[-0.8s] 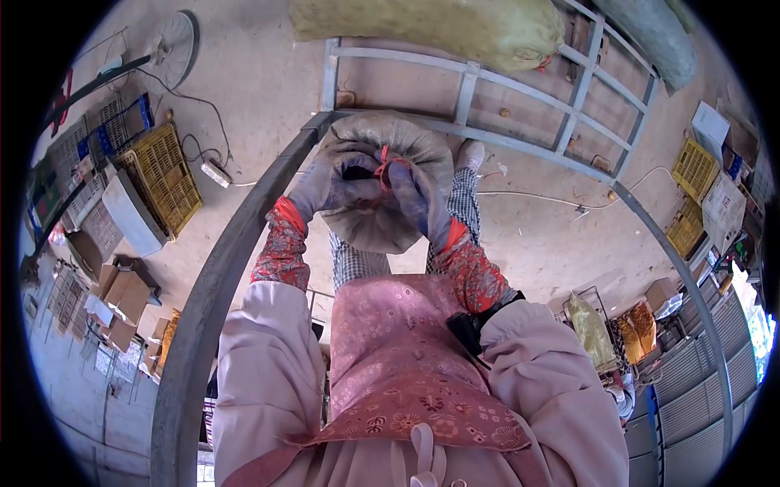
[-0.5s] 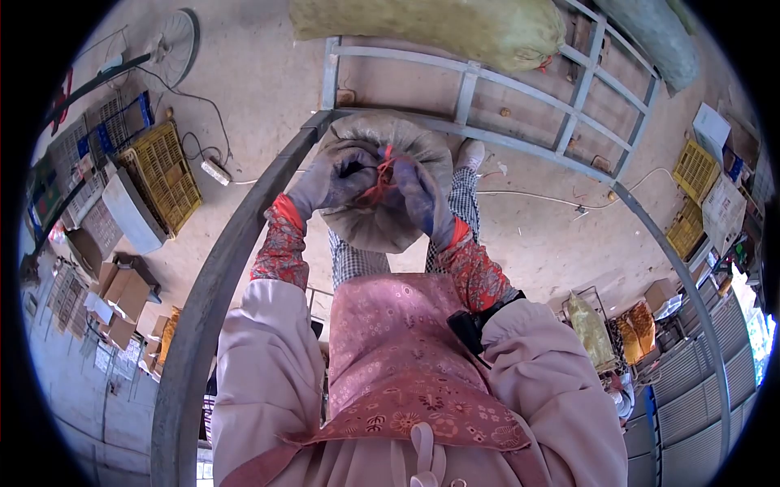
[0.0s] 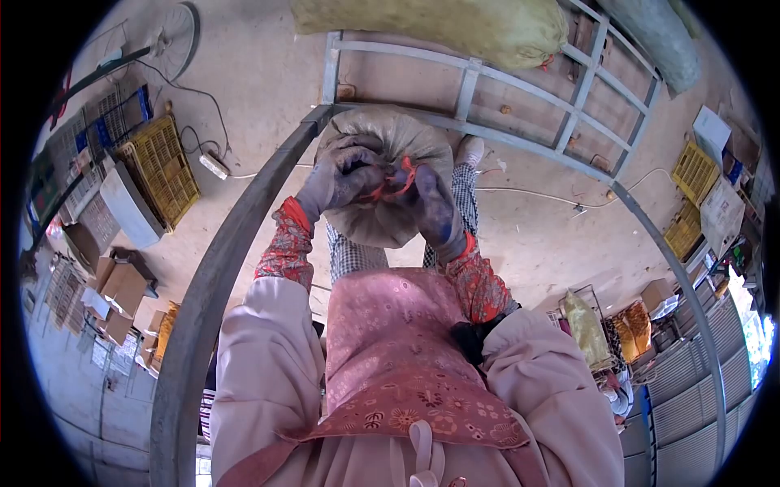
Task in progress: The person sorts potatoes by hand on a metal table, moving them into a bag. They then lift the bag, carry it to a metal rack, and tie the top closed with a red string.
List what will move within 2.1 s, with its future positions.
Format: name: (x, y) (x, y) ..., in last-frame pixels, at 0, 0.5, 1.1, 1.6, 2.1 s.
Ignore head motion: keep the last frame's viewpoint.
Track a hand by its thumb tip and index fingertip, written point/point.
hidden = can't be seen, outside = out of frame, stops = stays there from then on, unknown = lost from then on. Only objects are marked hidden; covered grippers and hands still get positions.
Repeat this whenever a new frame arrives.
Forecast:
gray-green woven sack: (384, 175) (391, 177) (400, 173) (405, 172) (379, 180)
red string: (395, 181) (382, 198) (414, 172) (416, 175) (382, 188)
left hand: (373, 173)/(376, 159) (368, 163)/(372, 155) (404, 196)/(373, 166) (394, 202)/(352, 158) (384, 205)/(361, 189)
right hand: (422, 166)/(397, 162) (400, 221)/(390, 226) (447, 193)/(443, 189) (448, 179)/(461, 148) (406, 184)/(397, 158)

